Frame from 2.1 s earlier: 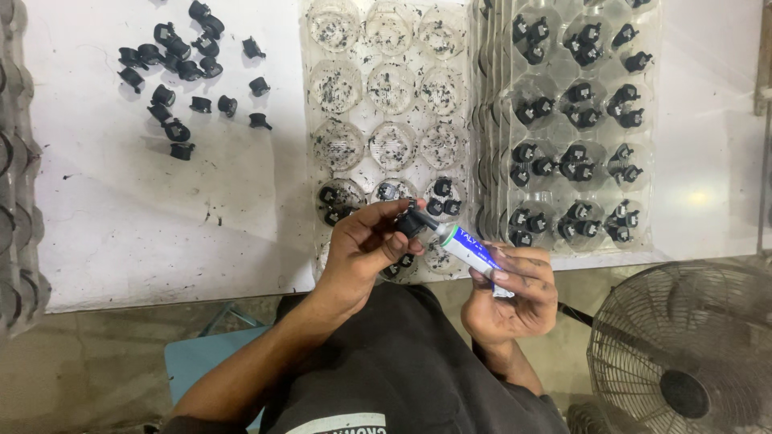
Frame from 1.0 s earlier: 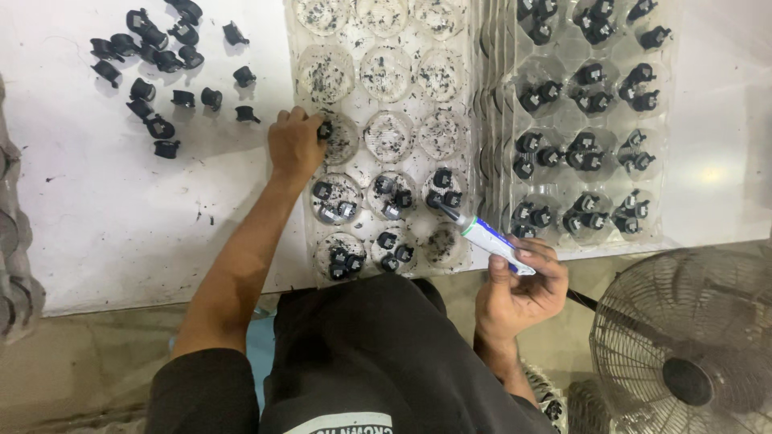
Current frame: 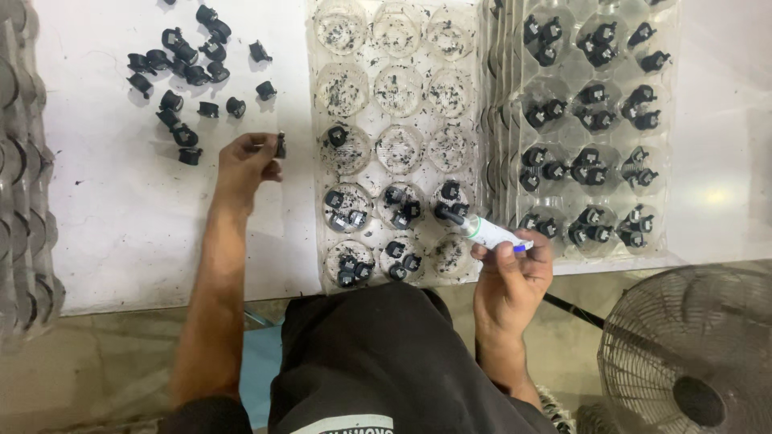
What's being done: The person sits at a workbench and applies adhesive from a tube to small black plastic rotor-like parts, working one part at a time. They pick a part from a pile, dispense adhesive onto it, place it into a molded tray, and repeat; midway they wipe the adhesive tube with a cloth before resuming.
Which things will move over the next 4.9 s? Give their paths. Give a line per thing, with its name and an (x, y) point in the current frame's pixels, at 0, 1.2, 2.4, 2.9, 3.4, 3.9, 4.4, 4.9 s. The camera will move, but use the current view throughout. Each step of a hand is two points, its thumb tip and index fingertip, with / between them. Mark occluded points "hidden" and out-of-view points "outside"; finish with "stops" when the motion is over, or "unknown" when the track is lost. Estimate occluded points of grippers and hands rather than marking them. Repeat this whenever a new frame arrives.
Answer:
blue and white adhesive tube: (492, 235) (474, 278) (491, 280) (488, 274) (521, 273) (538, 296) (551, 305) (517, 290)
small black plastic rotor part: (279, 146) (410, 243) (427, 245) (430, 244) (347, 156) (342, 162) stops
left hand: (275, 136)/(279, 137) (411, 241)/(412, 201) (424, 258)/(432, 219) (412, 249)/(424, 219) (346, 161)/(334, 141) (334, 169)/(311, 163) (322, 167)/(301, 155) (237, 137)/(216, 115)
right hand: (508, 248)/(522, 234) (483, 284)/(509, 308) (493, 284)/(529, 306) (490, 286)/(521, 302) (524, 284)/(557, 297) (535, 308)/(566, 318) (546, 319)/(574, 324) (518, 300)/(547, 306)

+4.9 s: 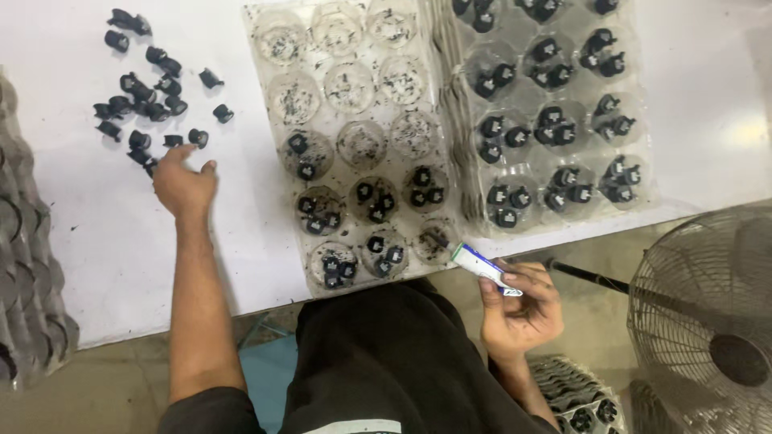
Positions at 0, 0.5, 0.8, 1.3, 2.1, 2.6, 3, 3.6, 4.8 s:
blue and white adhesive tube: (480, 266) (439, 263) (424, 260) (422, 248) (454, 297) (444, 293) (444, 293) (445, 287) (476, 273)
small black plastic rotor part: (198, 137) (209, 143) (208, 162) (289, 201) (364, 249) (364, 249) (359, 247) (352, 258) (295, 157)
left hand: (212, 164)/(188, 147) (217, 147)/(208, 132) (213, 157)/(205, 146) (298, 214)/(280, 181) (377, 251)/(371, 217) (378, 258)/(376, 218) (380, 259)/(374, 216) (372, 265)/(378, 225) (305, 166)/(292, 152)
right hand: (484, 276)/(511, 278) (446, 275)/(468, 275) (433, 274)/(454, 270) (428, 267)/(457, 255) (449, 309)/(486, 325) (439, 300)/(469, 319) (442, 297)/(465, 317) (443, 291)/(473, 310) (476, 281)/(506, 296)

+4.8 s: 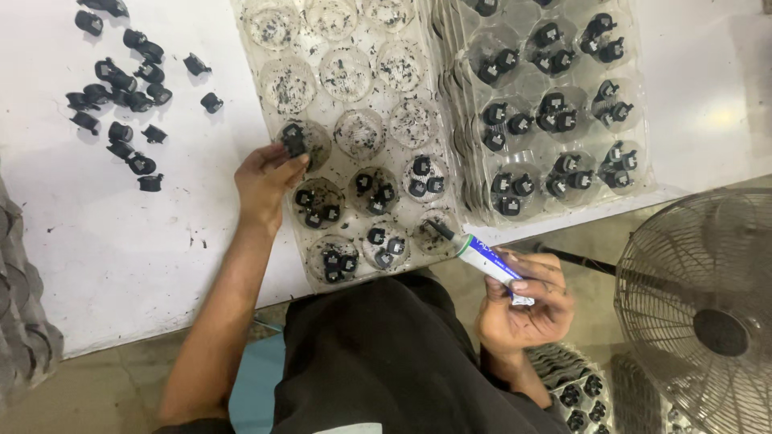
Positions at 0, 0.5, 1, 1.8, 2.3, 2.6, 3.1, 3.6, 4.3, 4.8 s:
blue and white adhesive tube: (489, 262) (475, 268) (472, 257) (472, 246) (437, 265) (436, 266) (432, 268) (431, 269) (427, 235) (430, 221)
small black plastic rotor part: (296, 146) (317, 147) (314, 153) stops
small black plastic rotor part: (211, 102) (211, 102) (208, 99) (219, 127) (313, 229) (314, 236) (325, 230) (329, 223) (349, 215) (342, 194)
left hand: (301, 156)/(286, 142) (324, 153)/(317, 138) (226, 95)/(207, 99) (218, 118)/(229, 123) (361, 231)/(344, 193) (362, 237)/(350, 198) (368, 242)/(355, 200) (369, 239)/(354, 196) (356, 225)/(373, 195) (345, 204)/(360, 181)
right hand: (489, 269)/(520, 283) (475, 278)/(497, 289) (476, 268)/(502, 279) (474, 259)/(505, 253) (437, 272)/(471, 285) (441, 266)/(468, 288) (438, 269)/(457, 290) (443, 272)/(456, 289) (429, 237)/(457, 254) (434, 227)/(463, 236)

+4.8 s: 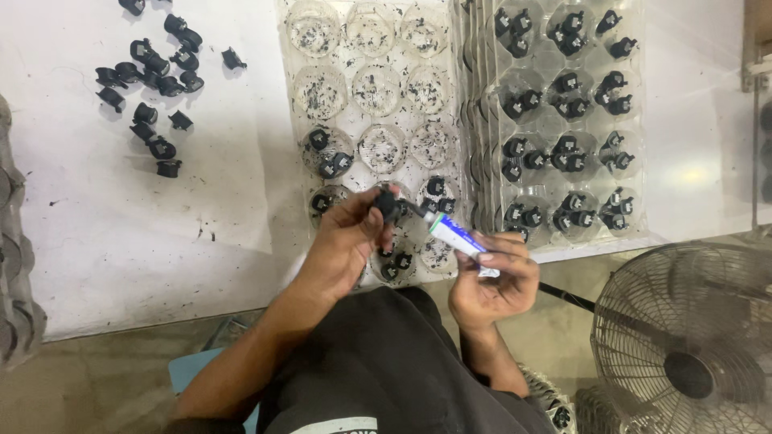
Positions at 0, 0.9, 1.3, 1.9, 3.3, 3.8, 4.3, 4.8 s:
blue and white adhesive tube: (460, 240) (462, 239) (460, 236) (454, 255) (460, 260) (465, 257) (454, 252) (492, 251)
small black plastic rotor part: (385, 204) (304, 84) stops
small black plastic rotor part: (232, 59) (239, 63) (243, 64) (370, 195) (377, 209) (394, 222) (387, 217) (331, 147)
left hand: (376, 213)/(390, 194) (245, 73)/(250, 50) (252, 77)/(244, 58) (388, 216)/(382, 178) (394, 234)/(386, 188) (398, 242)/(404, 208) (375, 230)/(396, 206) (339, 160)/(323, 135)
right hand: (462, 246)/(490, 257) (465, 251)/(490, 252) (464, 246)/(490, 247) (455, 263)/(489, 273) (462, 266)/(492, 281) (462, 264)/(493, 279) (457, 255)/(485, 272) (491, 258)/(524, 269)

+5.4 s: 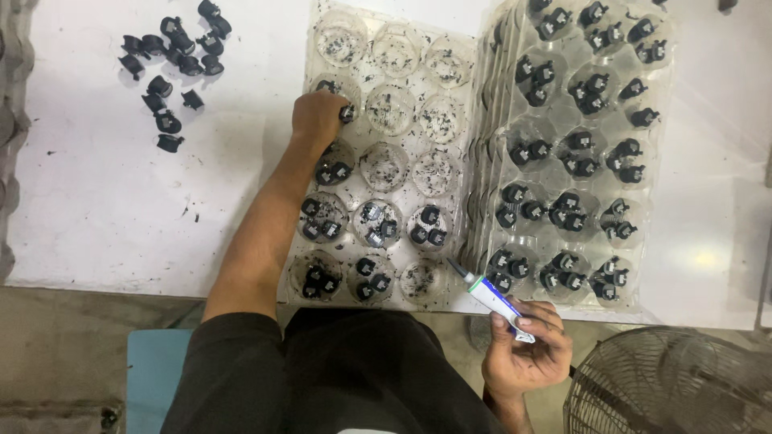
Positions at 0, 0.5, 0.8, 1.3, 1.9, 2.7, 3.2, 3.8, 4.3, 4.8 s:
blue and white adhesive tube: (497, 303) (488, 288) (468, 280) (434, 278) (401, 308) (403, 304) (413, 300) (413, 283) (474, 298) (461, 289)
small black plastic rotor part: (169, 142) (160, 118) (174, 145) (242, 242) (265, 288) (275, 266) (315, 273) (317, 250) (309, 112) (326, 106)
left hand: (334, 112)/(348, 104) (187, 142)/(175, 127) (191, 142)/(180, 129) (321, 230)/(308, 188) (333, 268)/(328, 227) (339, 264)/(331, 220) (345, 274)/(363, 241) (331, 254)/(359, 233) (320, 126)/(304, 118) (337, 121)/(316, 116)
right hand: (496, 312)/(526, 322) (490, 297)/(518, 304) (471, 290)/(500, 297) (432, 288)/(469, 291) (405, 307)/(427, 332) (416, 306)/(429, 332) (414, 299)/(442, 329) (418, 290)/(443, 311) (470, 303)/(500, 325) (460, 298)/(488, 317)

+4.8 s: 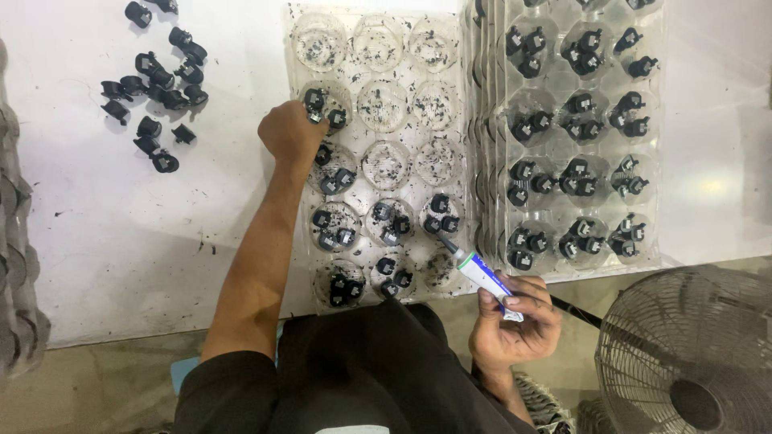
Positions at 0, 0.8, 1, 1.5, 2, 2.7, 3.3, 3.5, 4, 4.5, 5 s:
blue and white adhesive tube: (485, 277) (492, 271) (496, 278) (483, 290) (471, 297) (452, 303) (452, 320) (458, 321) (460, 327) (473, 330) (464, 324)
small black plastic rotor part: (194, 94) (194, 94) (206, 105) (233, 129) (256, 150) (360, 282) (376, 317) (385, 314) (388, 311) (402, 326) (400, 326)
left hand: (327, 123)/(305, 122) (299, 104)/(277, 100) (214, 91)/(192, 91) (259, 126)/(246, 127) (269, 153)/(251, 143) (379, 260)/(367, 223) (388, 282)/(385, 244) (393, 283)/(393, 242) (395, 285)/(395, 244) (397, 300)/(406, 257) (392, 302)/(403, 267)
right hand: (485, 287)/(516, 301) (489, 279)/(521, 291) (495, 285)/(526, 299) (481, 300)/(512, 313) (470, 307)/(500, 319) (448, 306)/(483, 327) (446, 318)/(479, 346) (454, 321)/(485, 347) (460, 324)/(485, 354) (466, 329)/(498, 356) (467, 323)/(493, 352)

